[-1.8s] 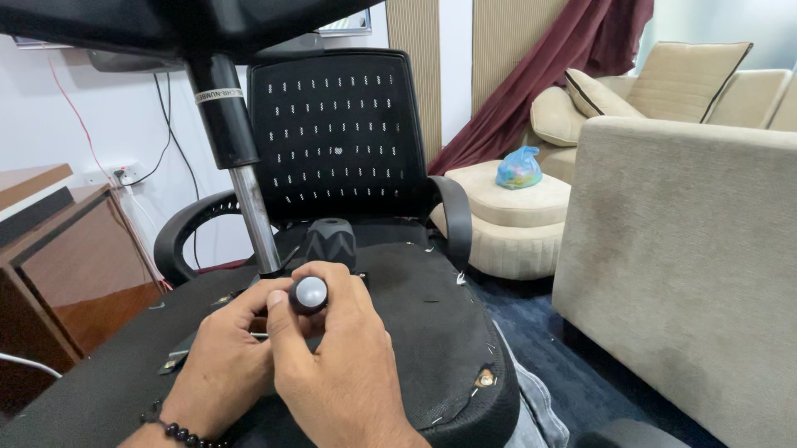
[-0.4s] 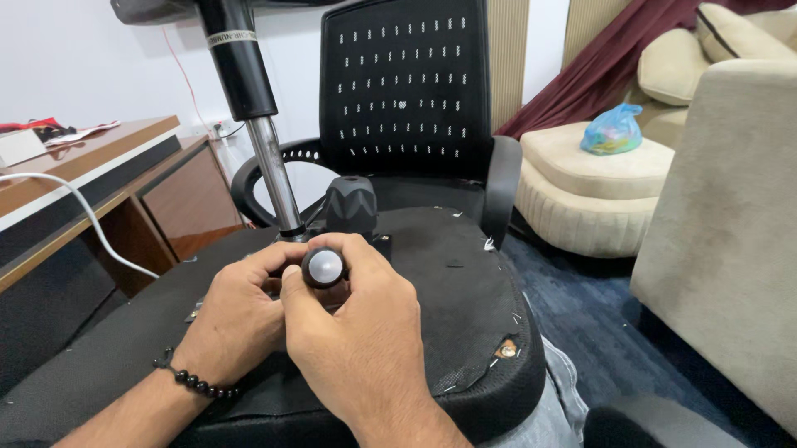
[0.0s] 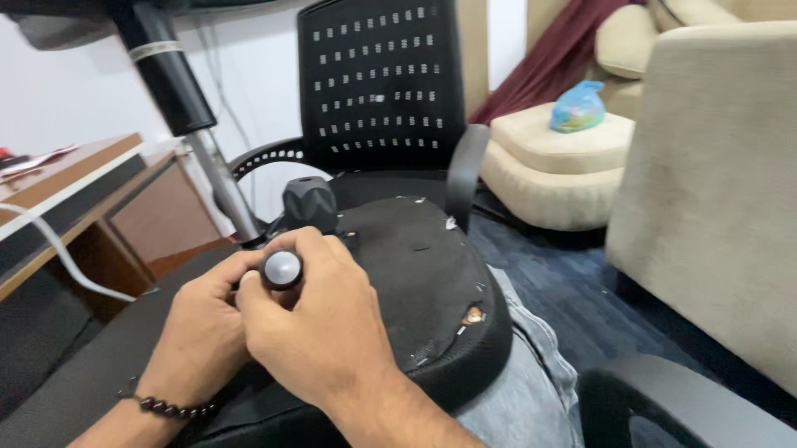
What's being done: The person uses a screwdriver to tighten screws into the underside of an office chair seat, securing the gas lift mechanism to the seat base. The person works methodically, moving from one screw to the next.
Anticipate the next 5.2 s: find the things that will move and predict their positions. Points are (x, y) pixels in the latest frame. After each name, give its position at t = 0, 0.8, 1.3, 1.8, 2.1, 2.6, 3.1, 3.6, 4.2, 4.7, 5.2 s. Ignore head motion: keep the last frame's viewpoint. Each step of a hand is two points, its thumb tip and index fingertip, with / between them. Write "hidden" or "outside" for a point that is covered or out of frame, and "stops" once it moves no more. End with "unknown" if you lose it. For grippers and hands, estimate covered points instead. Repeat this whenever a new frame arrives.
black and red screwdriver with silver cap: (281, 271) (328, 275) (311, 281) (315, 273) (316, 273) (314, 275) (335, 271) (339, 270) (359, 279) (433, 218) (393, 162)
black office chair seat with gas lift: (271, 305) (271, 305) (271, 305) (271, 305) (271, 305) (271, 305) (271, 305) (271, 305) (271, 305) (284, 305) (309, 288)
left hand: (287, 296)/(286, 261) (318, 291)/(315, 256) (298, 296)/(305, 268) (300, 294)/(306, 263) (299, 293)/(302, 261) (301, 294)/(300, 266) (319, 295)/(315, 262) (325, 299)/(319, 276) (335, 302)/(332, 279) (276, 206)/(266, 218) (298, 178)/(292, 212)
right hand: (253, 276)/(269, 259) (293, 283)/(296, 267) (277, 287)/(276, 273) (285, 277)/(281, 271) (285, 275)/(281, 261) (281, 277)/(280, 264) (297, 281)/(293, 278) (300, 287)/(298, 281) (323, 292)/(312, 281) (399, 223)/(407, 202) (372, 136)/(359, 156)

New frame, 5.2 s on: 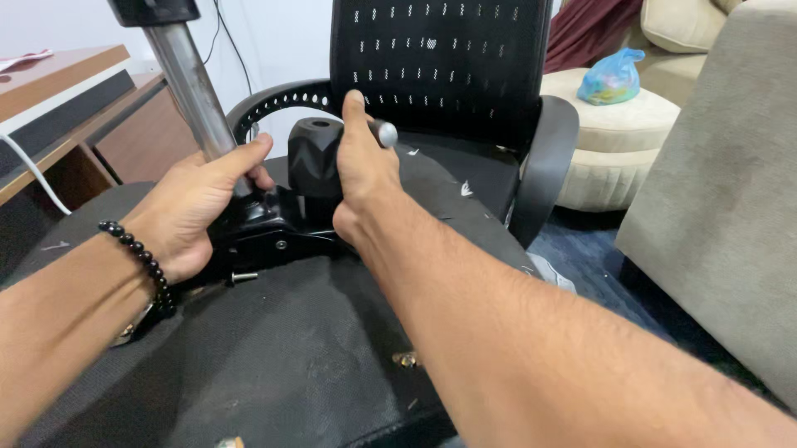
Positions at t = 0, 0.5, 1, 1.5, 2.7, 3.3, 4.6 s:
black and red screwdriver with silver cap: (380, 133) (370, 148) (354, 154) (330, 156) (287, 166) (255, 208) (191, 242)
black office chair seat with gas lift: (271, 271) (278, 282) (271, 274) (243, 276) (220, 256) (221, 263) (221, 263)
left hand: (266, 141)/(257, 181) (267, 161)/(265, 199) (263, 160)/(270, 198) (239, 165)/(240, 205) (138, 179)/(74, 165) (194, 232)/(171, 216) (186, 300)/(168, 302)
right hand: (357, 99)/(341, 122) (344, 121)/(344, 141) (322, 133)/(332, 147) (287, 137)/(314, 151) (256, 136)/(287, 149) (199, 184)/(215, 191) (149, 258)/(172, 204)

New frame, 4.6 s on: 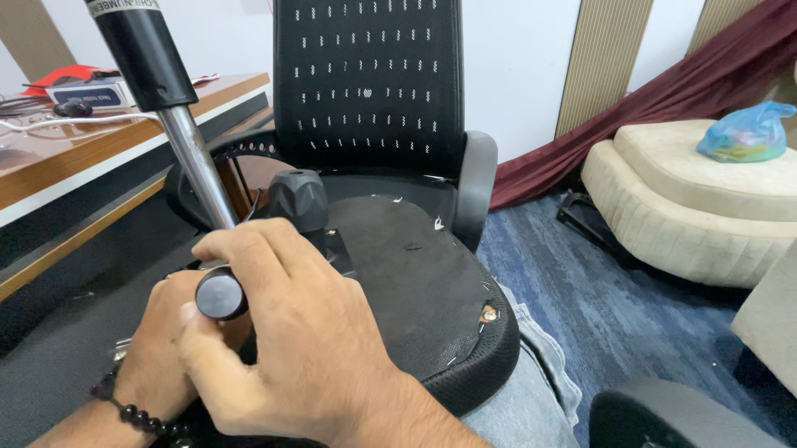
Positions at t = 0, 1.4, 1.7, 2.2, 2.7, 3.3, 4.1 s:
black and red screwdriver with silver cap: (223, 296) (249, 272) (234, 237) (269, 262) (206, 266) (254, 261) (270, 243)
left hand: (262, 309)/(250, 306) (270, 296)/(257, 259) (264, 276)/(256, 244) (265, 290)/(249, 251) (256, 279)/(221, 249) (267, 292)/(244, 258) (273, 293)/(261, 255)
right hand: (182, 311)/(217, 260) (188, 279)/(263, 268) (212, 277)/(244, 226) (202, 266)/(276, 266) (170, 296)/(206, 232) (201, 270)/(270, 260) (219, 246)/(261, 222)

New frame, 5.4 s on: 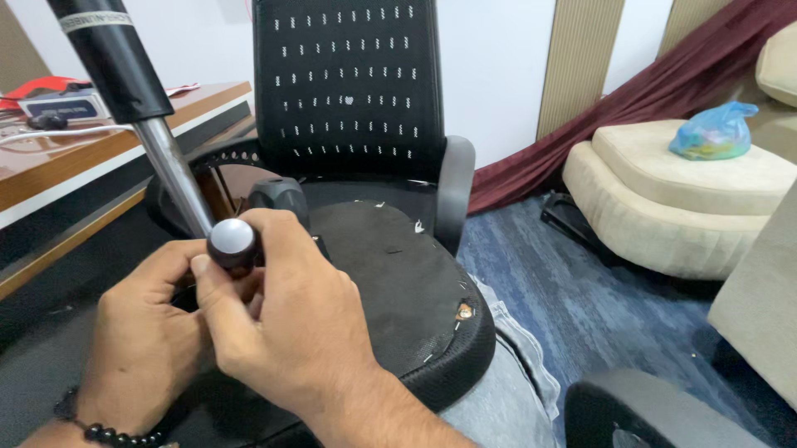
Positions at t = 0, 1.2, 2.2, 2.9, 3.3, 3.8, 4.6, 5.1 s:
black and red screwdriver with silver cap: (237, 249) (234, 249) (228, 254) (221, 258) (232, 245) (230, 265) (230, 239) (221, 255)
right hand: (200, 268)/(241, 237) (183, 266)/(242, 250) (177, 277)/(221, 241) (180, 276)/(238, 250) (198, 270)/(236, 236) (184, 282)/(251, 264) (194, 266)/(233, 220) (188, 279)/(226, 243)

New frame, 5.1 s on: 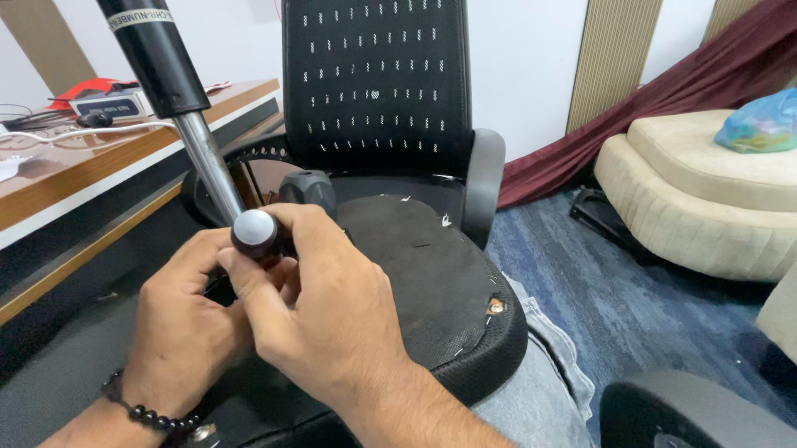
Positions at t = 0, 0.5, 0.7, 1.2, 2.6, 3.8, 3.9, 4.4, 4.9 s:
black and red screwdriver with silver cap: (259, 239) (263, 252) (272, 236) (270, 252) (258, 239) (231, 235) (233, 230) (242, 218) (245, 226)
left hand: (283, 278)/(262, 238) (284, 278)/(261, 240) (286, 281)/(263, 243) (275, 278)/(267, 248) (284, 279)/(271, 246) (251, 267)/(241, 248) (256, 272)/(247, 251) (270, 272)/(254, 246) (271, 279)/(255, 252)
right hand: (229, 262)/(263, 228) (222, 268)/(287, 246) (225, 268)/(271, 212) (228, 273)/(255, 201) (203, 248)/(271, 238) (190, 264)/(232, 214) (202, 255)/(236, 214) (207, 236)/(249, 199) (212, 244)/(251, 211)

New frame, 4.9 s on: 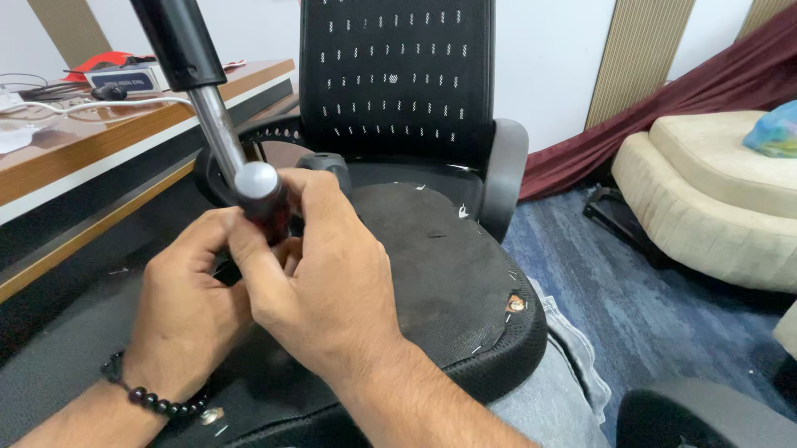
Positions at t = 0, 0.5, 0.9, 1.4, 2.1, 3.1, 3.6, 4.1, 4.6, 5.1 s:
black and red screwdriver with silver cap: (265, 204) (269, 227) (269, 216) (252, 224) (259, 202) (263, 213) (254, 225) (251, 225) (256, 210) (226, 224)
left hand: (287, 261)/(271, 233) (281, 263)/(275, 237) (279, 261)/(263, 226) (280, 259)/(265, 236) (275, 252)/(272, 223) (285, 266)/(270, 242) (280, 266)/(264, 233) (272, 257)/(264, 233) (278, 257)/(272, 234) (265, 251)/(246, 222)
right hand: (231, 221)/(271, 189) (207, 239)/(269, 176) (225, 225)/(276, 218) (214, 247)/(278, 225) (236, 237)/(260, 182) (227, 232)/(283, 215) (222, 244)/(277, 221) (210, 246)/(271, 230) (230, 239)/(259, 195) (213, 264)/(233, 213)

